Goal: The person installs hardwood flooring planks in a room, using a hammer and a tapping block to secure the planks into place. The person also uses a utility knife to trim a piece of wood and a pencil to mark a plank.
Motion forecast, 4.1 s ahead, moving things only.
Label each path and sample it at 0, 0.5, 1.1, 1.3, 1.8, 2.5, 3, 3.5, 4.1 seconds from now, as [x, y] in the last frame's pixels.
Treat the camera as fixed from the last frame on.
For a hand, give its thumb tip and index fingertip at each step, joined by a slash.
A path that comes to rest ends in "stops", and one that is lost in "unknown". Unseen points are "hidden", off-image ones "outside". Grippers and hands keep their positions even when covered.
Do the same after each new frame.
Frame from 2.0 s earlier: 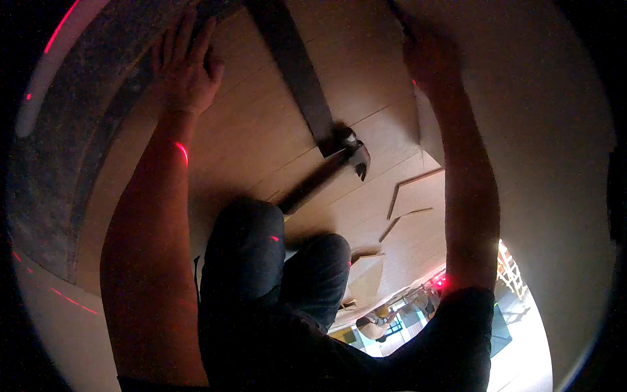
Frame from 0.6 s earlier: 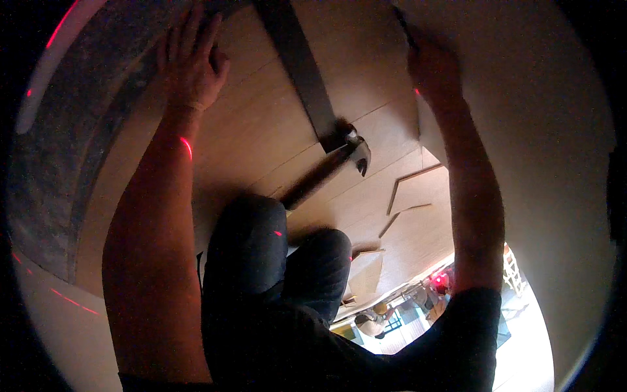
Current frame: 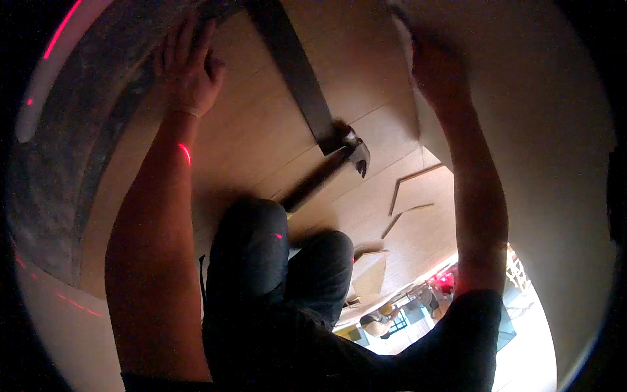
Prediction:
blue-handled utility knife: [406, 29] [423, 90] [406, 41] [405, 38] [410, 54] [421, 112] stops
right hand: [419, 41]/[415, 24] [421, 105]/[429, 86] [409, 51]/[409, 37] [407, 52]/[409, 40] [414, 67]/[417, 56] [426, 126]/[425, 116] [423, 123]/[426, 118] [418, 124]/[422, 119] [417, 128]/[420, 119]

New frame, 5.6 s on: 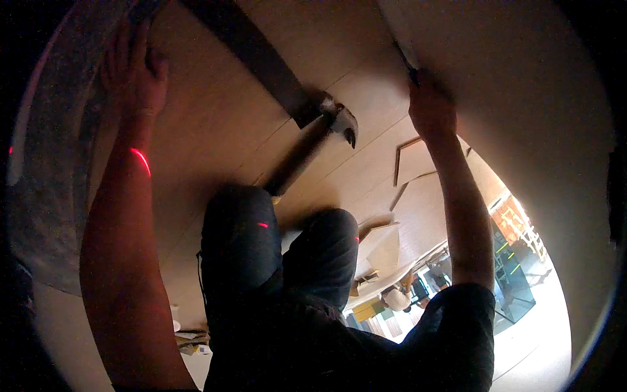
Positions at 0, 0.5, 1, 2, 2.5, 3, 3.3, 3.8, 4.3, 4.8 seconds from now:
blue-handled utility knife: [411, 72] [411, 72] [421, 82] [381, 127] outside [379, 84] [383, 108] [369, 134] [357, 144] [344, 154]
thin white foam underlay offcut strip: hidden hidden hidden hidden hidden outside outside [423, 74] [368, 20] outside
left hand: [158, 47]/[148, 17] [154, 46]/[145, 18] [158, 45]/[148, 15] [152, 43]/[144, 13] [152, 43]/[143, 15] [143, 47]/[134, 18] [138, 50]/[133, 20] [148, 46]/[141, 17] [149, 46]/[140, 19] [140, 49]/[132, 20]
right hand: [412, 84]/[414, 76] [412, 85]/[416, 79] [418, 98]/[425, 88] [380, 137]/[386, 124] outside [382, 98]/[397, 84] [391, 128]/[403, 117] [390, 136]/[414, 130] [346, 33]/[350, 36] [341, 24]/[347, 18]

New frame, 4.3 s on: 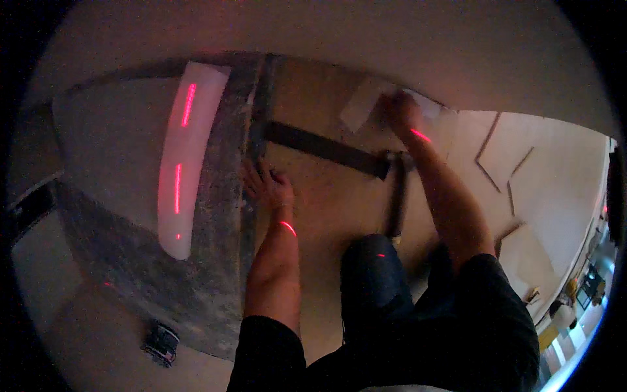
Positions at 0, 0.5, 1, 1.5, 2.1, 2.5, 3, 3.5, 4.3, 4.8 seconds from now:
blue-handled utility knife: [449, 178] [444, 191] [439, 204] [439, 204] [470, 199] [491, 256] [497, 226] [473, 193] [381, 230] [426, 213]
thin white foam underlay offcut strip: [384, 92] [339, 87] [425, 126] [517, 132] [512, 136] stops
left hand: [274, 173]/[259, 159] [269, 175]/[254, 161] [270, 176]/[255, 161] [271, 174]/[256, 161] [276, 177]/[259, 162] [284, 184]/[267, 168] [354, 318]/[346, 313] [375, 339]/[369, 334] [419, 348]/[414, 346] [359, 346]/[357, 343]
right hand: [381, 109]/[386, 108] [370, 109]/[371, 102] [443, 111]/[453, 108] [514, 146]/[516, 144] [463, 208]/[466, 202] [488, 265]/[491, 255] [497, 235]/[498, 240] [460, 207]/[461, 206] [379, 253]/[377, 245] [423, 221]/[420, 219]

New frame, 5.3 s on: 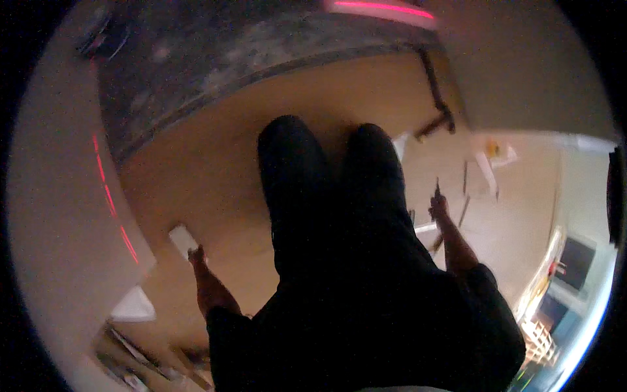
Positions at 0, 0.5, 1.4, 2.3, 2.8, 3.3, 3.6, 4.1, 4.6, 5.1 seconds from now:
blue-handled utility knife: [437, 196] [438, 185] [394, 168] [435, 120] [449, 102] [361, 83] hidden hidden hidden hidden
claw hammer: [435, 124] [435, 124] [435, 124] [435, 124] [435, 124] [435, 124] [435, 124] [435, 124] [446, 119] [457, 114]
dark flat metal pull bar: [431, 78] [431, 78] [431, 78] [431, 78] [431, 78] [434, 72] [429, 73] [403, 75] [379, 94] hidden
white tapping block: [184, 242] [189, 242] [418, 194] [443, 179] [505, 156] [437, 105] [419, 109] [444, 61] [439, 68] [414, 94]
red pencil: hidden [424, 248] [424, 248] [415, 227] [448, 171] [435, 82] [429, 75] [408, 124] [453, 116] [477, 156]
left hand: [203, 243]/[193, 243] [192, 231]/[186, 236] [388, 155]/[398, 163] [415, 153]/[399, 152] [462, 143]/[452, 146] [390, 116]/[379, 114] [376, 128]/[367, 132] [390, 69]/[405, 73] [379, 67]/[397, 72] [409, 71]/[417, 61]
right hand: [434, 196]/[434, 199] [431, 188]/[432, 188] [414, 194]/[413, 180] [411, 225]/[408, 232] [457, 176]/[452, 171] [435, 89]/[439, 91] [427, 84]/[434, 83] [419, 118]/[419, 108] [438, 116]/[435, 124] [441, 161]/[436, 147]

